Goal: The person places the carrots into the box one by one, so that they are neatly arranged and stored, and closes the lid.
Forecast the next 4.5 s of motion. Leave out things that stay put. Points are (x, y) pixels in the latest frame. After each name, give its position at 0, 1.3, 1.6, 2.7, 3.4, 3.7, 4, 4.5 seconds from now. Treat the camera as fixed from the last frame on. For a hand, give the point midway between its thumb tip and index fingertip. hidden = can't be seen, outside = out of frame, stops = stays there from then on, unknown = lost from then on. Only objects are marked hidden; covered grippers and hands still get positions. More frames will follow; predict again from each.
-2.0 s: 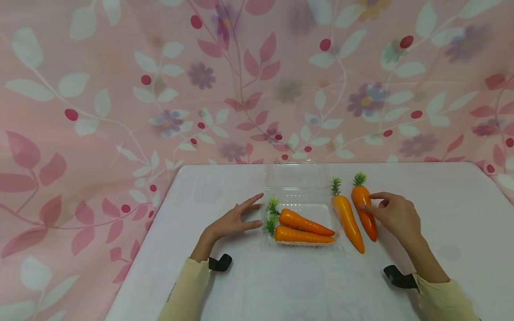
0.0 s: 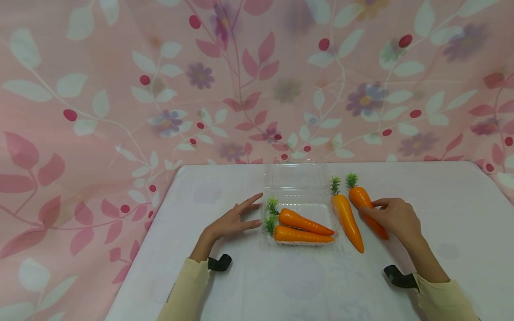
orange toy carrot: (366, 210) (372, 200) (370, 198) (353, 195) (341, 195) (337, 195) (333, 194) (325, 194)
right hand: (369, 211) (373, 200) (370, 198) (353, 196) (342, 196) (336, 196) (332, 195) (323, 196)

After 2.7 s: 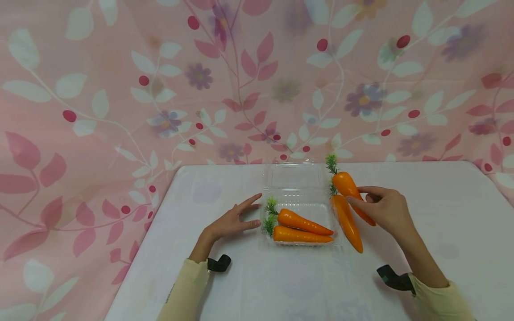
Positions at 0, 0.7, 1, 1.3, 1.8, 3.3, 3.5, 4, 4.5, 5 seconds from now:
orange toy carrot: (352, 195) (340, 195) (336, 195) (332, 194) (324, 195) (306, 201) (304, 202) (303, 208) stops
right hand: (352, 196) (341, 196) (335, 196) (331, 195) (322, 196) (304, 205) (303, 206) (300, 212) stops

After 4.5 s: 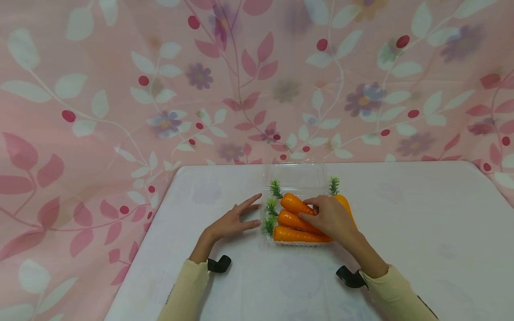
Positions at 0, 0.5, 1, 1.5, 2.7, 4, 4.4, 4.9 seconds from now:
right hand: (299, 213) (299, 213) (300, 213) (302, 213) (301, 216) (326, 210) (334, 210) (341, 209)

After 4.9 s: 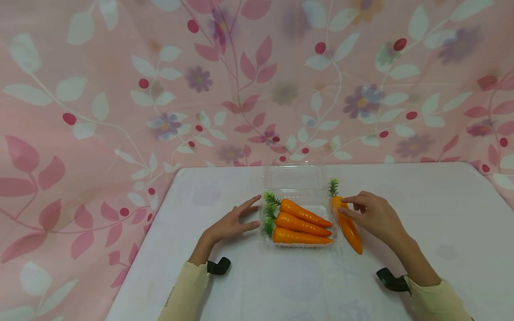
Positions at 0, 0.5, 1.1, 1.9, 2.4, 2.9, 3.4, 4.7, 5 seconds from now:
yellow-orange toy carrot: (346, 224) (346, 224) (346, 224) (349, 222) (351, 221) (355, 220) (358, 217) (353, 207) (349, 206)
right hand: (340, 210) (342, 212) (346, 214) (348, 215) (350, 220) (353, 216) (357, 214) (353, 205) (349, 205)

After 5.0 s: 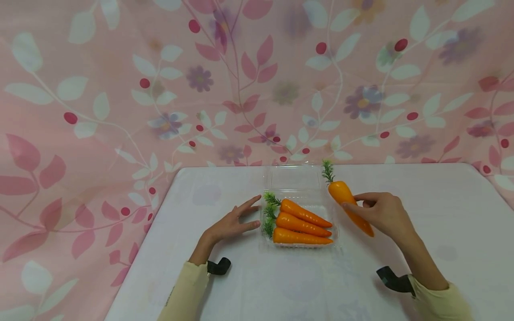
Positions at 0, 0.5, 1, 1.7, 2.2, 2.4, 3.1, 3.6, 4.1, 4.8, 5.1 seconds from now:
yellow-orange toy carrot: (349, 206) (339, 205) (329, 204) (311, 207) (301, 214) (300, 220) (300, 224) stops
right hand: (349, 205) (339, 204) (328, 204) (309, 208) (300, 217) (298, 220) (298, 226) (297, 228) (297, 228) (306, 221) (313, 213)

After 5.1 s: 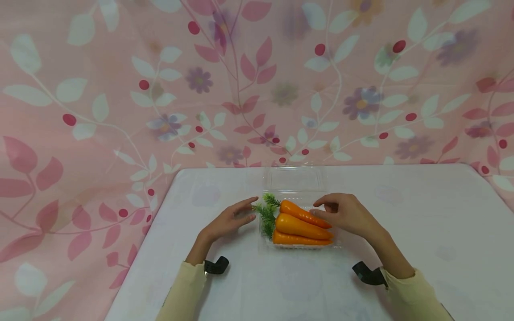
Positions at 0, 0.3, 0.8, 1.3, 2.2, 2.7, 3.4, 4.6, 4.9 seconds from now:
clear plastic box's hinged lid: (295, 178) (295, 178) (295, 178) (295, 178) (293, 176) (295, 173) (295, 166) (295, 196) (296, 207)
left hand: (254, 208) (250, 201) (249, 186) (253, 180) (261, 176) (262, 172) (257, 170) (252, 204) (251, 216)
right hand: (313, 214) (317, 201) (321, 182) (326, 172) (326, 178) (328, 176) (332, 175) (340, 205) (340, 216)

